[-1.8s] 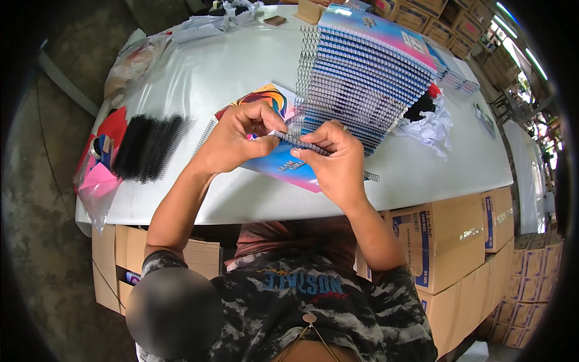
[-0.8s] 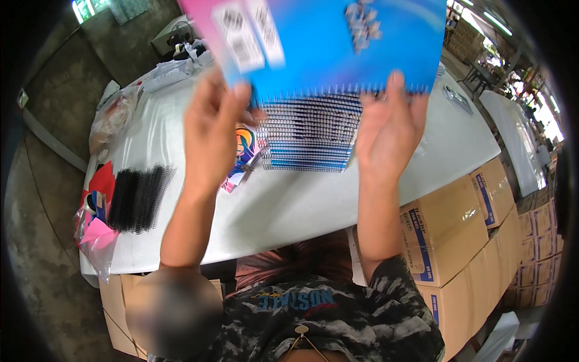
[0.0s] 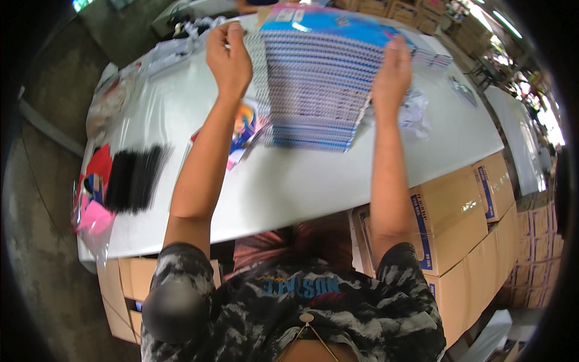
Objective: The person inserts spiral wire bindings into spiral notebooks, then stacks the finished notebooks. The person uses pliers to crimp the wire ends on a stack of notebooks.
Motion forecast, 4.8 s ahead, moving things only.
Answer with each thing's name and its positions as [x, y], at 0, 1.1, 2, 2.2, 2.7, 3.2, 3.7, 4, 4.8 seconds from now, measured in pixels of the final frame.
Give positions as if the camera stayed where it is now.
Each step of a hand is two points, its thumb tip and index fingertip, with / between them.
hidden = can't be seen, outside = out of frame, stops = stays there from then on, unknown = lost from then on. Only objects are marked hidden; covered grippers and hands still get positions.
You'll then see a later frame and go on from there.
notebook with cartoon girl cover and blue back: [244, 127] [224, 133] [209, 129] [263, 200] [257, 196] [263, 177] [266, 174] [263, 171] [262, 176]
black spiral wire coil: [180, 178] [180, 178] [180, 178] [180, 178] [180, 178] [180, 178] [182, 162] [185, 184] [207, 174]
blue and white pen: hidden [251, 190] [227, 143] [222, 131] stops
blue pen: hidden [256, 169] [230, 150] [222, 144] stops
left hand: [238, 31]/[237, 34] [225, 154]/[220, 145] [185, 193]/[192, 184] [231, 236]/[243, 222] [230, 212]/[207, 189] [238, 187]/[228, 172] [188, 185]/[182, 174] [194, 202]/[194, 193] [203, 174]/[209, 178]
right hand: [394, 50]/[399, 41] [246, 176]/[251, 154] [277, 117]/[240, 132] [279, 149]/[264, 166] [283, 189]/[280, 180] [282, 180]/[283, 170] [287, 183]/[286, 170] [289, 174]/[286, 162] [288, 173]/[283, 163]

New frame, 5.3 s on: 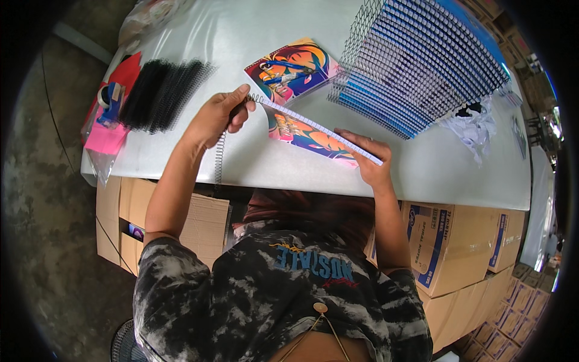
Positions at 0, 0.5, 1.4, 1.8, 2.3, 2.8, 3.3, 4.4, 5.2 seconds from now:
notebook with cartoon girl cover and blue back: [313, 136] [313, 141] [304, 149] [302, 160] [300, 163] [298, 164] [301, 154] [296, 134] [352, 112]
black spiral wire coil: [223, 138] [258, 109] [194, 109] [227, 115] [214, 111] [276, 146] [263, 109] [306, 119] [491, 119]
left hand: [250, 92]/[251, 111] [259, 112]/[262, 100] [272, 141]/[252, 86] [269, 174]/[248, 121] [273, 177]/[250, 118] [299, 177]/[277, 117] [290, 198]/[281, 145] [278, 133]/[280, 107] [343, 73]/[348, 39]
right hand: [347, 145]/[343, 131] [343, 152]/[339, 138] [334, 160]/[326, 147] [320, 170]/[316, 152] [317, 171]/[314, 155] [315, 168]/[312, 149] [311, 163]/[307, 142] [295, 153]/[307, 100] [405, 82]/[442, 68]

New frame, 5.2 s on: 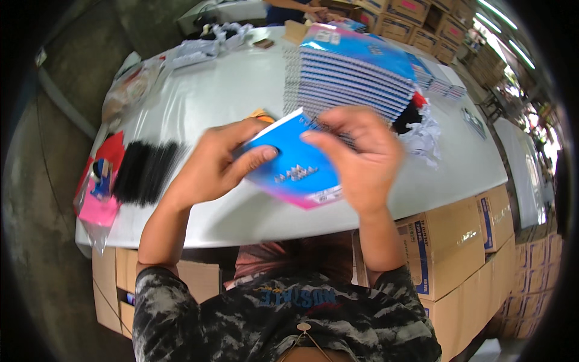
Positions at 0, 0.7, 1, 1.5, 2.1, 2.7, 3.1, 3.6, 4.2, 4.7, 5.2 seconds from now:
notebook with cartoon girl cover and blue back: [294, 163] [372, 46] [371, 47] [389, 63] stops
notebook with cartoon girl cover and blue back: [261, 116] [261, 116] [261, 116] [250, 142] [262, 196] [275, 190] [272, 191] [288, 177] [288, 180] [287, 185] [284, 190]
black spiral wire coil: [339, 133] [366, 59] [364, 59] hidden hidden hidden hidden hidden hidden hidden hidden
black spiral wire coil: hidden hidden hidden hidden hidden hidden hidden [224, 174] [235, 154] [238, 161] [244, 167]
left hand: [274, 139]/[275, 114] [320, 30]/[309, 38] [304, 36]/[295, 36] [245, 170]/[249, 160] [218, 229]/[215, 194] [214, 189]/[216, 180] [159, 176]/[152, 172] [220, 167]/[217, 161] [235, 157]/[232, 158] [240, 165]/[242, 153] [246, 175]/[244, 139]
right hand: [314, 132]/[336, 111] [421, 63]/[418, 63] [424, 74]/[431, 72] [319, 175]/[321, 160] [302, 185]/[294, 174] [298, 196]/[293, 184] [298, 194]/[291, 184] [315, 182]/[313, 169] [313, 185]/[309, 174] [310, 191]/[305, 180] [309, 198]/[301, 186]

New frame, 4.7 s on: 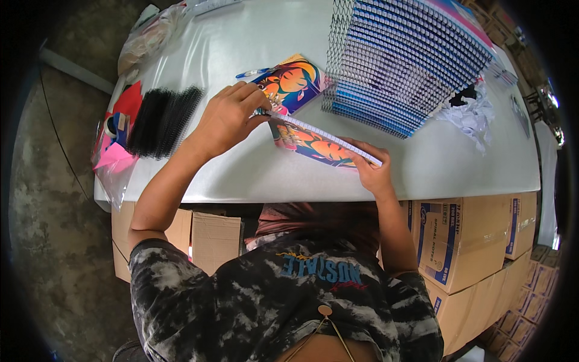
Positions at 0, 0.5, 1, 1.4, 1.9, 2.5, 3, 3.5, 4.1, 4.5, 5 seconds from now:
notebook with cartoon girl cover and blue back: [321, 143] [318, 149] [309, 165] [295, 172] [305, 176] [300, 174] [303, 171] [289, 162] [287, 138] [273, 162] [357, 39]
black spiral wire coil: [262, 112] [270, 119] [233, 129] [240, 146] [232, 137] [235, 137] [246, 126] [282, 165] [280, 109] [278, 112] [400, 101]
left hand: [265, 117]/[268, 103] [272, 129]/[271, 87] [277, 174]/[236, 123] [260, 168]/[197, 118] [285, 206]/[259, 152] [289, 207]/[267, 158] [298, 206]/[282, 152] [303, 189]/[281, 135] [292, 172]/[265, 124] [256, 117]/[260, 107] [247, 47]/[206, 19]
right hand: [347, 153]/[342, 139] [345, 161]/[338, 146] [329, 171]/[319, 161] [323, 176]/[312, 162] [319, 175]/[307, 163] [310, 173]/[299, 158] [301, 172]/[294, 155] [298, 170]/[294, 151] [270, 186]/[279, 121] [275, 125]/[285, 122] [417, 53]/[437, 41]

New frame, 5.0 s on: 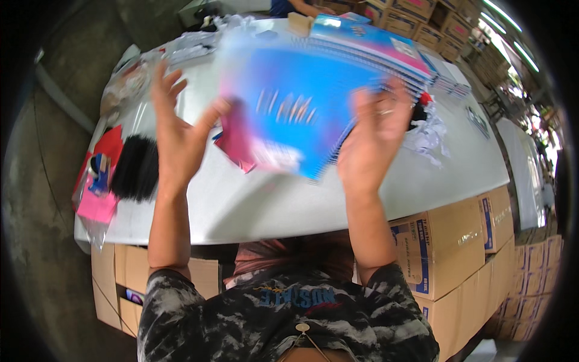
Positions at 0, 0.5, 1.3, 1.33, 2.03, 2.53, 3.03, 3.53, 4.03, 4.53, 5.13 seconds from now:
notebook with cartoon girl cover and blue back: [299, 104] [395, 38] [380, 53] stops
notebook with cartoon girl cover and blue back: [233, 152] [233, 152] [233, 152] [233, 152] [271, 187] [279, 185] [276, 187] [281, 176] [285, 174] [284, 176] [286, 179]
black spiral wire coil: [344, 138] [370, 50] [370, 51] [370, 51] hidden hidden hidden hidden hidden hidden hidden
black spiral wire coil: hidden hidden hidden hidden hidden hidden hidden [182, 159] [215, 177] [210, 188] [233, 160]
left hand: [226, 104]/[194, 76] [315, 20]/[296, 20] [288, 31]/[281, 33] [281, 38]/[273, 37] [223, 211]/[227, 207] [255, 192]/[258, 186] [167, 175]/[160, 172] [171, 156]/[181, 152] [229, 158]/[232, 170] [227, 141]/[226, 165] [239, 167]/[239, 154]
right hand: [352, 98]/[370, 83] [428, 66]/[430, 60] [437, 81]/[443, 77] [439, 89]/[448, 84] [318, 163]/[281, 177] [305, 187]/[301, 175] [303, 192]/[298, 183] [313, 183]/[309, 172] [316, 180]/[314, 168] [316, 183]/[309, 171] [315, 186]/[311, 175]

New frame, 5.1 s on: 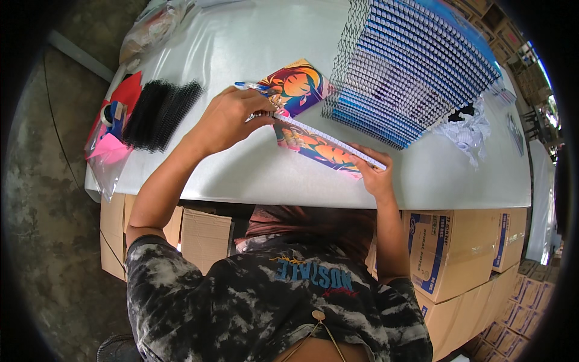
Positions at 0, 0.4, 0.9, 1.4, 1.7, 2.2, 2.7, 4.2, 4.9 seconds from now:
notebook with cartoon girl cover and blue back: [324, 147] [320, 154] [307, 164] [310, 177] [313, 181] [308, 187] [295, 182] [264, 185] [290, 193]
black spiral wire coil: [262, 114] [273, 123] [256, 127] [238, 133] [252, 139] [236, 131] [285, 178] [265, 136] [312, 156]
left hand: [268, 123]/[269, 108] [272, 123]/[274, 106] [280, 170]/[246, 106] [284, 214]/[276, 160] [284, 221]/[287, 171] [294, 206]/[278, 146] [293, 204]/[284, 162] [248, 146]/[252, 134] [280, 146]/[276, 139]
right hand: [351, 158]/[348, 144] [345, 165]/[341, 151] [334, 181]/[330, 167] [322, 186]/[322, 172] [323, 189]/[325, 175] [314, 191]/[314, 174] [303, 191]/[300, 178] [262, 147]/[266, 140] [288, 159]/[300, 149]

